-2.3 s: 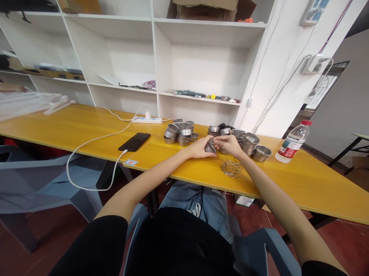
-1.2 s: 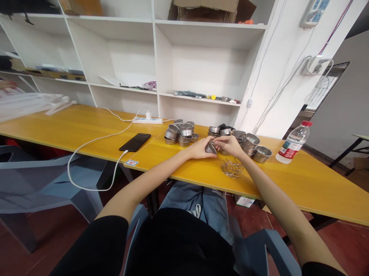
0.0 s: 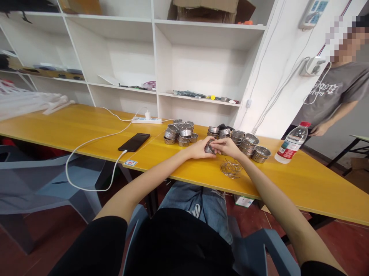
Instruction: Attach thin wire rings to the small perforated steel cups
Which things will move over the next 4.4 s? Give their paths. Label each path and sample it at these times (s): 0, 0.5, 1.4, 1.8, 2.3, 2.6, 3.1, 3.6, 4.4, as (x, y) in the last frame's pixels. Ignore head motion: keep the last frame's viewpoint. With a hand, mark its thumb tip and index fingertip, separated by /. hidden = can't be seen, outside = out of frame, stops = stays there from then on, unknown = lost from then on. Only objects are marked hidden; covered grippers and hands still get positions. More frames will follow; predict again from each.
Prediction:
left hand: (216, 158)/(216, 141) (217, 158)/(215, 143) (216, 157)/(208, 146) (216, 157)/(208, 146) (216, 157)/(209, 147) (216, 157)/(208, 147) (215, 157)/(209, 146) (215, 158)/(210, 143) (215, 158)/(214, 142)
right hand: (210, 146)/(209, 147) (211, 145)/(211, 146) (210, 147)/(216, 150) (209, 146)/(215, 151) (209, 146)/(215, 150) (209, 147)/(215, 151) (212, 147)/(213, 150) (210, 145)/(209, 145) (215, 152)/(216, 152)

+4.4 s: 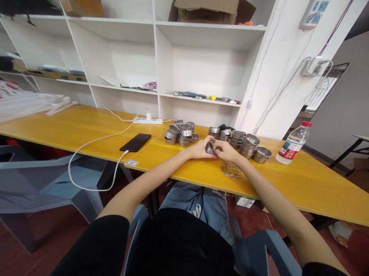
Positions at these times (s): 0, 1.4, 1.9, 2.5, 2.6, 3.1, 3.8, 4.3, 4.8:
small perforated steel cup: (210, 148) (209, 132) (175, 108) (165, 144) stops
left hand: (216, 159)/(215, 142) (213, 137)/(209, 129) (182, 111)/(174, 108) (171, 146)/(167, 140) (178, 139)/(175, 132) (189, 134)/(189, 126) (188, 136)/(189, 130) (189, 135)/(189, 129) (206, 148)/(208, 146)
right hand: (216, 152)/(217, 152) (222, 136)/(216, 134) (214, 144)/(209, 143) (209, 150)/(204, 150) (209, 151)/(205, 150) (208, 152)/(204, 152) (208, 153)/(205, 154) (209, 152)/(205, 153) (221, 142)/(221, 142)

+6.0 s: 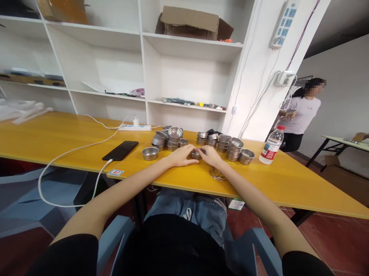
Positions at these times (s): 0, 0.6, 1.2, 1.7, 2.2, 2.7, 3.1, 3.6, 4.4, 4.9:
thin wire ring: hidden hidden hidden hidden hidden hidden hidden (213, 165) (215, 157) (214, 161)
left hand: (199, 162)/(197, 152) (194, 159)/(195, 151) (195, 156)/(195, 145) (195, 157)/(195, 147) stops
right hand: (197, 150)/(198, 154) (202, 153)/(195, 147) (205, 149)/(199, 145) (205, 151)/(200, 148) (204, 153)/(200, 150) (213, 157)/(217, 157) (220, 171)/(221, 165) (217, 166)/(219, 165) (215, 155)/(216, 155) (212, 159)/(214, 159)

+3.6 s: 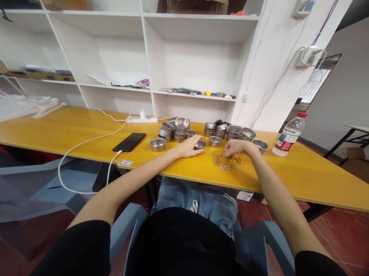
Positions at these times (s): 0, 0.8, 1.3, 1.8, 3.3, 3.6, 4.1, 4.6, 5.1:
thin wire ring: (223, 157) (224, 149) (223, 153) (220, 144) (207, 144) (206, 144) (204, 145) stops
left hand: (205, 151)/(203, 143) (205, 153)/(205, 139) (205, 153)/(205, 140) (206, 154)/(205, 138) (208, 157)/(205, 140) stops
right hand: (227, 159)/(229, 157) (225, 147)/(225, 147) (221, 151)/(224, 151) (218, 141)/(218, 143) (204, 140)/(209, 143) (203, 140)/(209, 143) (203, 145)/(211, 147) (202, 146)/(209, 150) (202, 146)/(208, 151)

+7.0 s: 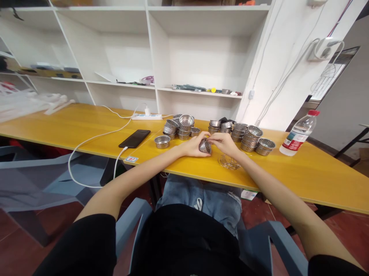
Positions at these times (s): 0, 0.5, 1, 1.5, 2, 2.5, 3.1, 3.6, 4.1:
small perforated steel cup: (205, 146) (202, 141) (205, 145) (204, 143) (206, 143) (206, 143) (203, 146) (182, 144) (181, 144)
left hand: (209, 156)/(210, 136) (209, 150)/(207, 135) (211, 156)/(211, 137) (210, 153)/(209, 138) (212, 152)/(207, 141) (211, 149)/(204, 146) (206, 150)/(204, 151) (192, 146)/(192, 143) (217, 158)/(209, 151)
right hand: (207, 141)/(206, 143) (206, 145)/(205, 147) (209, 140)/(207, 142) (209, 141)/(207, 143) (210, 140)/(208, 142) (208, 140)/(207, 142) (206, 143)/(207, 149) (209, 142)/(207, 144) (211, 139)/(200, 135)

